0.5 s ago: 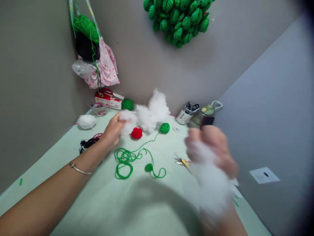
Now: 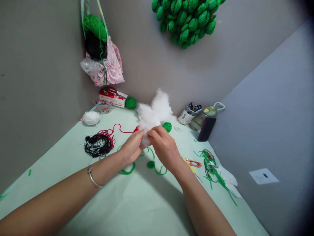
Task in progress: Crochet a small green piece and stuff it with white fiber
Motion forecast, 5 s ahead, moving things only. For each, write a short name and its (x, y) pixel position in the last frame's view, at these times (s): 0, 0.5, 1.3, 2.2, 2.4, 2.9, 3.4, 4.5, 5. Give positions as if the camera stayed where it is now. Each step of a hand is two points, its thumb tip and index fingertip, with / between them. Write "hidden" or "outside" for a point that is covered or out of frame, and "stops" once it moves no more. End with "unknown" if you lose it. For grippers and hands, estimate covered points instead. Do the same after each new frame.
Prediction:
tuft of white fiber stuffing: (147, 133) (145, 130) (149, 147) (151, 156) (148, 149) (163, 147) (161, 160) (159, 161) (158, 164)
small green crochet piece: (151, 165) (151, 165) (165, 149) (164, 151) (162, 155) (170, 151) (169, 149) hidden hidden
left hand: (151, 125)/(156, 129) (145, 115)/(144, 137) (165, 148)/(162, 140) (168, 152)/(166, 150) (161, 132)/(162, 135) (169, 144)/(168, 151) (168, 157)/(164, 150) (163, 155)/(161, 151) (167, 156)/(162, 154)
right hand: (152, 137)/(147, 140) (153, 162)/(150, 150) (169, 151)/(169, 159) (163, 152)/(165, 162) (163, 157)/(161, 168) (175, 148)/(172, 155) (169, 154)/(167, 158) (163, 154)/(167, 162) (165, 158)/(168, 161)

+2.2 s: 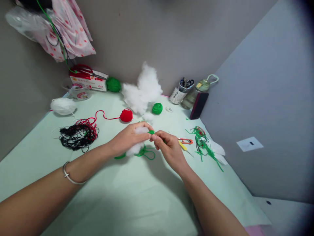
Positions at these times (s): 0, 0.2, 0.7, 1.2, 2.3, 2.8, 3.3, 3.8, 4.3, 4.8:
tuft of white fiber stuffing: (137, 141) (133, 134) (149, 130) (149, 144) (147, 145) (146, 147) (146, 149) (149, 142) (148, 147) (152, 148)
small green crochet piece: (152, 133) (150, 138) (158, 133) (157, 131) hidden hidden (148, 135) (157, 132) (156, 133) (155, 134)
left hand: (155, 134)/(154, 132) (145, 112)/(148, 116) (155, 125)/(156, 133) (156, 139)/(151, 133) (152, 138)/(149, 134) (155, 139)/(151, 137) (148, 137)/(143, 134) (152, 129)/(153, 134) (151, 138)/(147, 136) (156, 137)/(151, 136)
right hand: (150, 135)/(153, 145) (149, 141)/(148, 151) (162, 129)/(161, 137) (158, 136)/(156, 140) (151, 137)/(156, 144) (154, 140)/(157, 144) (148, 139)/(151, 144) (156, 137)/(161, 141) (154, 142)/(155, 145) (156, 139)/(161, 143)

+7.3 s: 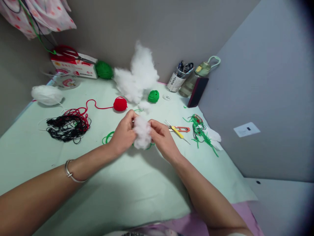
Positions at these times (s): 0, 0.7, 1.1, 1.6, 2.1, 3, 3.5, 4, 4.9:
tuft of white fiber stuffing: (142, 132) (145, 137) (145, 137) (140, 140) (146, 138) (141, 138) (149, 138) (140, 142) (140, 139)
left hand: (144, 131)/(138, 123) (146, 127)/(140, 124) (148, 124)/(141, 123) (145, 127)/(138, 122) (150, 120)/(144, 123) (148, 123)/(141, 123) (151, 123)/(145, 124) (146, 125)/(138, 123) (146, 125)/(138, 124)
right hand: (145, 130)/(149, 134) (149, 130)/(150, 133) (149, 130)/(152, 133) (146, 129)/(148, 135) (150, 125)/(157, 130) (155, 121)/(158, 121) (151, 126)/(157, 133) (143, 128)/(150, 138) (144, 131)/(148, 138)

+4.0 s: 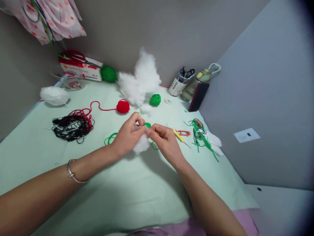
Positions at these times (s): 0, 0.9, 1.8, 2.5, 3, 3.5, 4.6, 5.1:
tuft of white fiber stuffing: (142, 144) (142, 141) (143, 140) (146, 139) (142, 143) (147, 141) (151, 136) (154, 123)
left hand: (148, 128)/(140, 125) (148, 127)/(140, 126) (147, 125)/(140, 124) (151, 124)/(145, 126) (149, 127)/(140, 126) (153, 129)/(145, 128) (150, 132)/(145, 128) (154, 129)/(152, 130)
right hand: (145, 130)/(152, 141) (147, 133)/(150, 140) (148, 131)/(149, 138) (151, 130)/(155, 136) (149, 135)/(149, 141) (151, 129)/(155, 136) (153, 132)/(155, 137) (155, 128)/(160, 132)

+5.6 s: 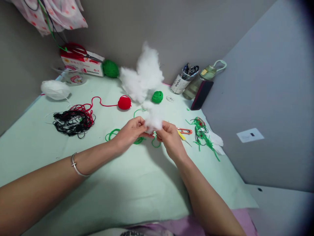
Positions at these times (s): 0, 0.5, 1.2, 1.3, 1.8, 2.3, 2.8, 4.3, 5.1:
tuft of white fiber stuffing: (154, 121) (153, 118) (145, 126) (147, 125) (150, 135) (149, 136) (146, 139) (146, 136) (142, 138)
left hand: (154, 127)/(147, 128) (152, 122)/(147, 126) (147, 129)/(139, 123) (145, 126)/(137, 120) (144, 126)/(143, 123) (154, 125)/(149, 122) (150, 125)/(145, 122) stops
right hand: (153, 128)/(155, 133) (150, 129)/(153, 131) (143, 134)/(151, 140) (146, 131)/(151, 136) (153, 125)/(153, 127) (154, 128)/(158, 134) (149, 129)/(155, 137) (148, 127)/(152, 135) (146, 131)/(150, 138)

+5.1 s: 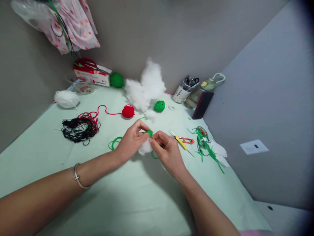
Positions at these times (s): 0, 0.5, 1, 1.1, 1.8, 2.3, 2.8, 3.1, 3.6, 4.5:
tuft of white fiber stuffing: (145, 147) (150, 144) (152, 141) (152, 143) (149, 142) (150, 144) (147, 147) (145, 146) (147, 146) (144, 143)
left hand: (153, 134)/(147, 132) (154, 135)/(148, 132) (153, 136)/(149, 132) (155, 138)/(149, 133) (151, 134)/(149, 130) (155, 139)/(153, 133) (149, 140)/(149, 134) stops
right hand: (149, 140)/(153, 147) (152, 137)/(155, 147) (155, 137)/(159, 145) (156, 136)/(160, 144) (158, 134)/(161, 142) (152, 136)/(157, 145) (150, 141)/(152, 150) (149, 140)/(153, 149) stops

